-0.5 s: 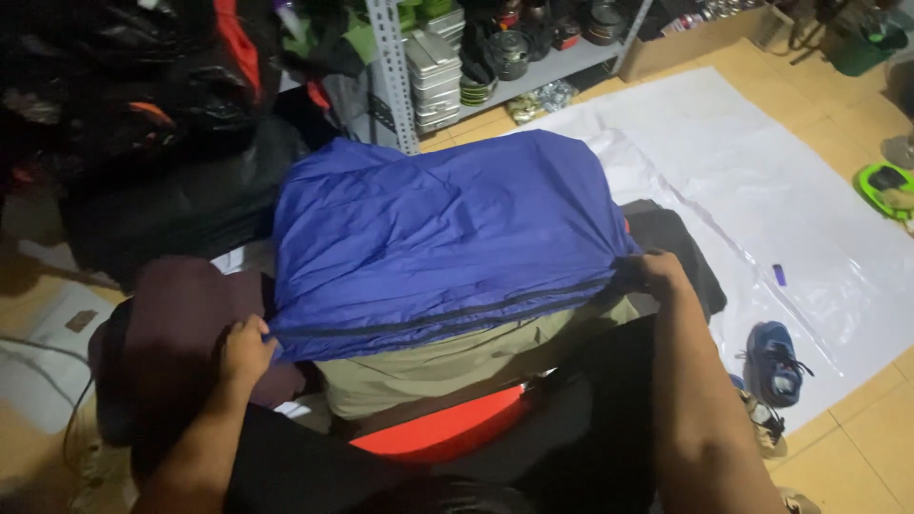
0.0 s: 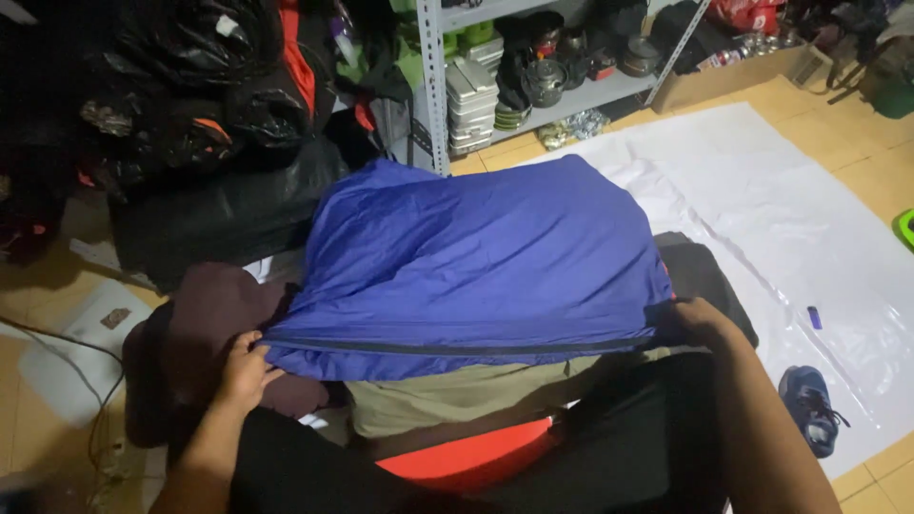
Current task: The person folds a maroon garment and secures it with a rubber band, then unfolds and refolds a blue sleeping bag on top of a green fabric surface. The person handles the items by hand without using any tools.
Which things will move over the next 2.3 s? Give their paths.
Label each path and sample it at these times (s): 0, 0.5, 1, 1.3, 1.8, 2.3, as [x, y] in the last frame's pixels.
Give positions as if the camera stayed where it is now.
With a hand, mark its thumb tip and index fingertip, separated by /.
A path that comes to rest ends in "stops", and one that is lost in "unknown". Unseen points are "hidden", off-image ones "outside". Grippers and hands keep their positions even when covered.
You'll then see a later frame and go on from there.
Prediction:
blue sleeping bag: [471, 268] [438, 128] [475, 271] [478, 273] [483, 264] [466, 272]
left hand: [268, 342]/[263, 330] [104, 196]/[105, 172] [284, 379]/[289, 366] [348, 363]/[353, 326] [349, 306]/[362, 313] [365, 344]/[355, 309]
right hand: [655, 310]/[659, 318] [771, 144]/[756, 146] [674, 276]/[676, 282] [673, 270]/[681, 268] [409, 329]/[401, 307] [624, 272]/[631, 247]

